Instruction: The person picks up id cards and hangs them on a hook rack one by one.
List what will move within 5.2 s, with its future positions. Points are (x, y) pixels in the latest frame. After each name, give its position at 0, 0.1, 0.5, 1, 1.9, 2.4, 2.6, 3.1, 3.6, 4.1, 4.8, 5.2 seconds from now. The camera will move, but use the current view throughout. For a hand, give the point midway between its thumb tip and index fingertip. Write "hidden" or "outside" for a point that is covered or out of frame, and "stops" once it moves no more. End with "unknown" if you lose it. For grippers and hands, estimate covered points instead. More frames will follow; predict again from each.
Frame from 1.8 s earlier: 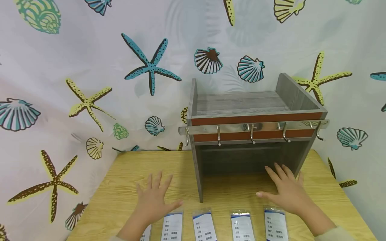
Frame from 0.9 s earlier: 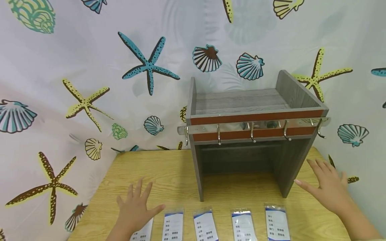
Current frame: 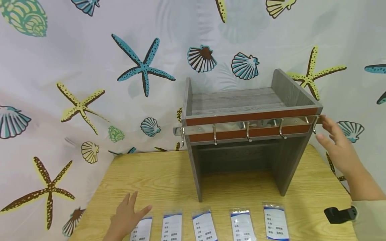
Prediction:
white and blue ID card in clear sleeve: (141, 231) (141, 231) (141, 231) (141, 231) (142, 229) (143, 230) (143, 229) (143, 230) (141, 231) (144, 221) (153, 202) (159, 196)
left hand: (139, 190) (139, 190) (135, 196) (135, 205) (137, 215) (138, 216) (138, 216) (135, 212) (133, 208) (137, 195) (144, 178) (149, 171)
right hand: (297, 123) (299, 119) (297, 105) (290, 99) stops

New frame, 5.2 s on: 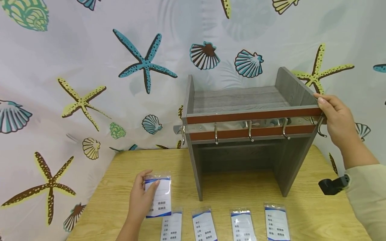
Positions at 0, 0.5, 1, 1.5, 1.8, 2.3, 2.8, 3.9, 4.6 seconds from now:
white and blue ID card in clear sleeve: (158, 195) (164, 189) (175, 181) (180, 173) (184, 168) (185, 164) (185, 166) (185, 162) (184, 159)
left hand: (150, 169) (157, 163) (165, 157) (169, 150) (173, 147) (172, 142) (173, 143) (174, 142) (167, 141)

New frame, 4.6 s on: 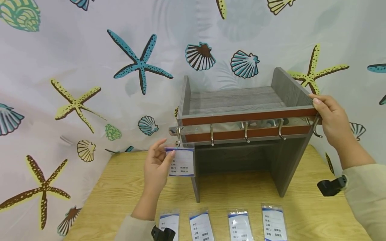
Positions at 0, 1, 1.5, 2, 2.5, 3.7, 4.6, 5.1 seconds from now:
left hand: (163, 143) (156, 161) (159, 176) (158, 190) (157, 198) (162, 206) (159, 198) (163, 190)

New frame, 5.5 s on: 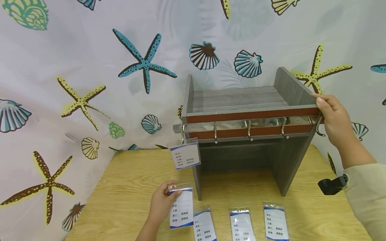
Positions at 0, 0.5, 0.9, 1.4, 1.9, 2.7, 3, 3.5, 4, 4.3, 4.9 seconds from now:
white and blue ID card in clear sleeve: (181, 206) (192, 196) (200, 190) (209, 181) (215, 172) (220, 166) (220, 165) (220, 164) (220, 164) (219, 164) (217, 159)
left hand: (172, 180) (181, 172) (188, 166) (194, 158) (201, 149) (203, 142) stops

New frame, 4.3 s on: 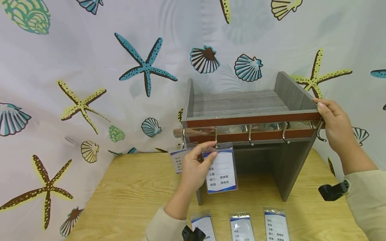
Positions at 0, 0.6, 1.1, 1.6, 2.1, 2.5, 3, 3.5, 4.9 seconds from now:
white and blue ID card in clear sleeve: (220, 168) (218, 163) (216, 160) (216, 159) stops
left hand: (204, 145) (204, 144) (199, 142) (196, 156) (195, 171) (192, 183) (188, 195) (187, 202) (190, 209)

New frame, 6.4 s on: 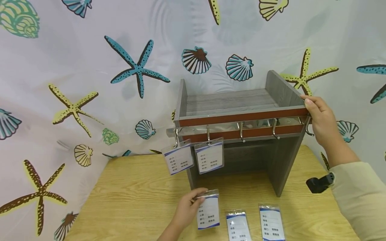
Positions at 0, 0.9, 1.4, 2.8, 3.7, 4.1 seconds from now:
white and blue ID card in clear sleeve: (207, 210) (225, 194) (233, 182) (247, 164) (243, 158) (242, 154)
left hand: (196, 186) (208, 173) (214, 161) (228, 140) (227, 139) (225, 137)

